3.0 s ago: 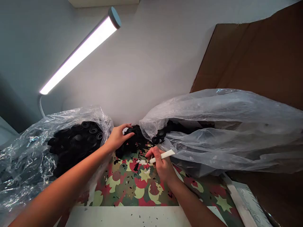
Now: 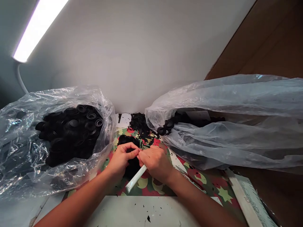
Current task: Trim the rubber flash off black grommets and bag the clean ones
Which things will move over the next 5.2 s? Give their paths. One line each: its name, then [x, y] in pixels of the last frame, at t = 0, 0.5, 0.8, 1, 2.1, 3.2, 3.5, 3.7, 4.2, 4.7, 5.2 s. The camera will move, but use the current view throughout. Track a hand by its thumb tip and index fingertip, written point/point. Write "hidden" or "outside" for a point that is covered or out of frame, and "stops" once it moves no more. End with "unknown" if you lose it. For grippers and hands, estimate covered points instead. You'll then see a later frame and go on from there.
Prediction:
white trimming tool: [137, 178] [138, 170] [148, 157] [156, 153] [131, 161] [131, 170] [132, 171] [132, 173] [136, 181] [138, 176] [182, 162]
black ribbed rubber grommet: hidden [132, 143] [137, 147] [137, 147] [133, 145] [131, 146] [133, 147] [132, 146] [123, 145] [121, 142] [134, 145]
left hand: [143, 151]/[140, 154] [131, 136]/[133, 136] [140, 152]/[137, 141] [140, 152]/[138, 142] [128, 156]/[134, 136] [135, 147]/[132, 149] [137, 142]/[132, 146] [133, 140]/[129, 144] [121, 134]/[120, 139] [119, 139]/[120, 140] [132, 146]/[132, 142]
right hand: [140, 153]/[143, 164] [142, 154]/[145, 165] [146, 149]/[143, 153] [144, 146]/[146, 158] [136, 149]/[136, 149] [135, 151]/[136, 157] [135, 149]/[137, 157] [133, 152]/[136, 159] [136, 157]/[142, 165] [132, 159]/[136, 159] [162, 144]/[147, 148]

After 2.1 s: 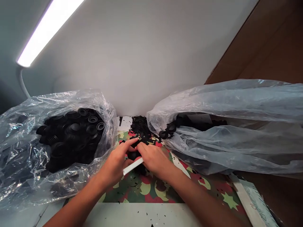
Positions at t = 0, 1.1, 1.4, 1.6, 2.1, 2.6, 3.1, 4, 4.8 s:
white trimming tool: [134, 166] [134, 176] [134, 177] [135, 179] [140, 187] [141, 182] [188, 167] [166, 177] [165, 164]
black ribbed rubber grommet: [135, 149] [134, 151] [135, 151] [134, 151] [126, 149] [124, 146] [137, 149] [135, 155] [141, 152]
left hand: [130, 161]/[136, 140] [137, 151]/[134, 153] [140, 147]/[135, 150] [136, 144]/[132, 148] [124, 139]/[122, 143] [123, 144]/[123, 144] [135, 151]/[135, 146] [140, 159]/[139, 152] [141, 159]/[137, 150]
right hand: [138, 153]/[138, 153] [137, 155]/[138, 161] [137, 153]/[140, 161] [135, 156]/[139, 164] [139, 162]/[145, 170] [134, 164]/[139, 164] [166, 149]/[151, 152] [145, 160]/[143, 164] [156, 150]/[151, 153]

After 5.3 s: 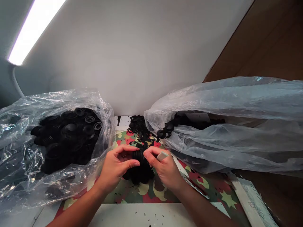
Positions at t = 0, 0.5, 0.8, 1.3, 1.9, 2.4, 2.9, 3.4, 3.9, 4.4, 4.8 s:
white trimming tool: [161, 156] [156, 165] [154, 157] [162, 154] [157, 161] [152, 165] [152, 166] [163, 157] [178, 156] [165, 167] [162, 172]
black ribbed rubber grommet: [138, 155] [134, 154] [137, 154] [136, 154] [91, 129] [91, 123] [100, 129] [93, 123] [87, 118] stops
clump of black grommets with flash: [139, 173] [139, 173] [139, 173] [139, 173] [139, 173] [139, 173] [139, 173] [139, 173] [140, 158] [135, 157] [138, 156]
left hand: [141, 163]/[136, 151] [131, 148]/[135, 150] [141, 162]/[134, 144] [139, 161]/[135, 149] [89, 133]/[97, 125] [87, 120]/[95, 116] [98, 125]/[102, 123] [105, 131]/[114, 128] [141, 159]/[132, 158] [139, 159]/[125, 160] [140, 158]/[127, 157]
right hand: [143, 151]/[149, 164] [140, 157]/[141, 155] [140, 155]/[140, 159] [141, 156]/[142, 159] [146, 154]/[143, 162] [144, 155]/[142, 165] [144, 155]/[143, 164] [153, 147]/[147, 158] [162, 139]/[153, 145] [142, 154]/[143, 158] [141, 154]/[142, 160]

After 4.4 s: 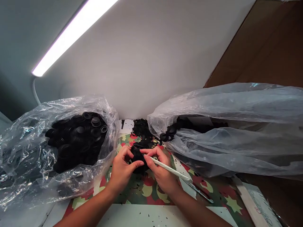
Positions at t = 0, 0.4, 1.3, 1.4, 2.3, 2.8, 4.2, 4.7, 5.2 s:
white trimming tool: [168, 168] [166, 173] [170, 164] [165, 168] [157, 176] [173, 159] [174, 176] [162, 189] [179, 173]
clump of black grommets with flash: [140, 158] [142, 157] [142, 159] [140, 159] [136, 164] [142, 162] [141, 168] [140, 168] [141, 165]
left hand: [144, 160]/[130, 161] [144, 159]/[132, 158] [129, 146]/[127, 143] [129, 148]/[126, 145] [139, 165]/[139, 157] [137, 159]/[136, 150] [145, 165]/[144, 159] [146, 167]/[142, 153] [151, 181]/[151, 176]
right hand: [146, 155]/[147, 159] [145, 156]/[146, 161] [149, 152]/[151, 159] [143, 157]/[145, 164] [139, 161]/[134, 163] [153, 150]/[152, 154] [150, 163]/[152, 171] [147, 164]/[146, 171] [165, 166]/[167, 172]

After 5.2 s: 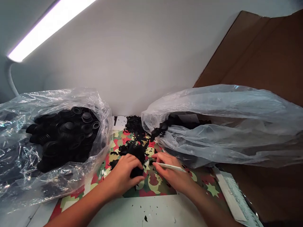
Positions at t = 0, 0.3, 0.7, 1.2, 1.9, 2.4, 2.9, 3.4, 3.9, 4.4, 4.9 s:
white trimming tool: [169, 166] [156, 154] [160, 147] [162, 149] [154, 158] [146, 160] [163, 149] [146, 158] [150, 158] [159, 151] [158, 159]
left hand: [144, 176]/[143, 171] [132, 154]/[134, 160] [127, 153]/[129, 153] [130, 150]/[129, 141] [127, 152]/[134, 145] [133, 154]/[135, 154] [128, 143]/[126, 140] [129, 147]/[132, 146] [134, 144]/[132, 141] [131, 144]/[127, 142] [133, 147]/[130, 142]
right hand: [157, 161]/[158, 166] [140, 151]/[145, 157] [140, 145]/[146, 151] [141, 146]/[147, 152] [139, 148]/[140, 154] [141, 148]/[139, 153] [143, 146]/[146, 153] [137, 150]/[135, 153] [139, 150]/[137, 154] [142, 148]/[144, 156] [141, 147]/[141, 153]

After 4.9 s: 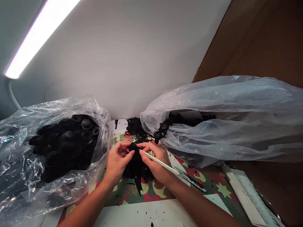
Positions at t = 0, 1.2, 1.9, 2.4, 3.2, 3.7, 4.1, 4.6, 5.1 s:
white trimming tool: [160, 162] [159, 155] [168, 153] [162, 167] [154, 157] [156, 157] [161, 153] [160, 157] [160, 163]
clump of black grommets with flash: [136, 164] [136, 165] [137, 166] [136, 168] [134, 169] [131, 167] [133, 168] [135, 168] [136, 171]
left hand: [134, 151]/[130, 146] [131, 146]/[124, 141] [136, 151]/[136, 141] [141, 159]/[136, 150] [140, 157]/[136, 150] [125, 142]/[128, 140] [134, 154]/[134, 147] [135, 158]/[135, 149] [133, 163]/[137, 143]
right hand: [141, 151]/[142, 157] [146, 147]/[146, 152] [147, 144]/[148, 149] [143, 154]/[144, 159] [149, 149]/[147, 153] [138, 153]/[143, 159] [144, 150]/[148, 156] [147, 154]/[151, 159] [143, 157]/[141, 160]

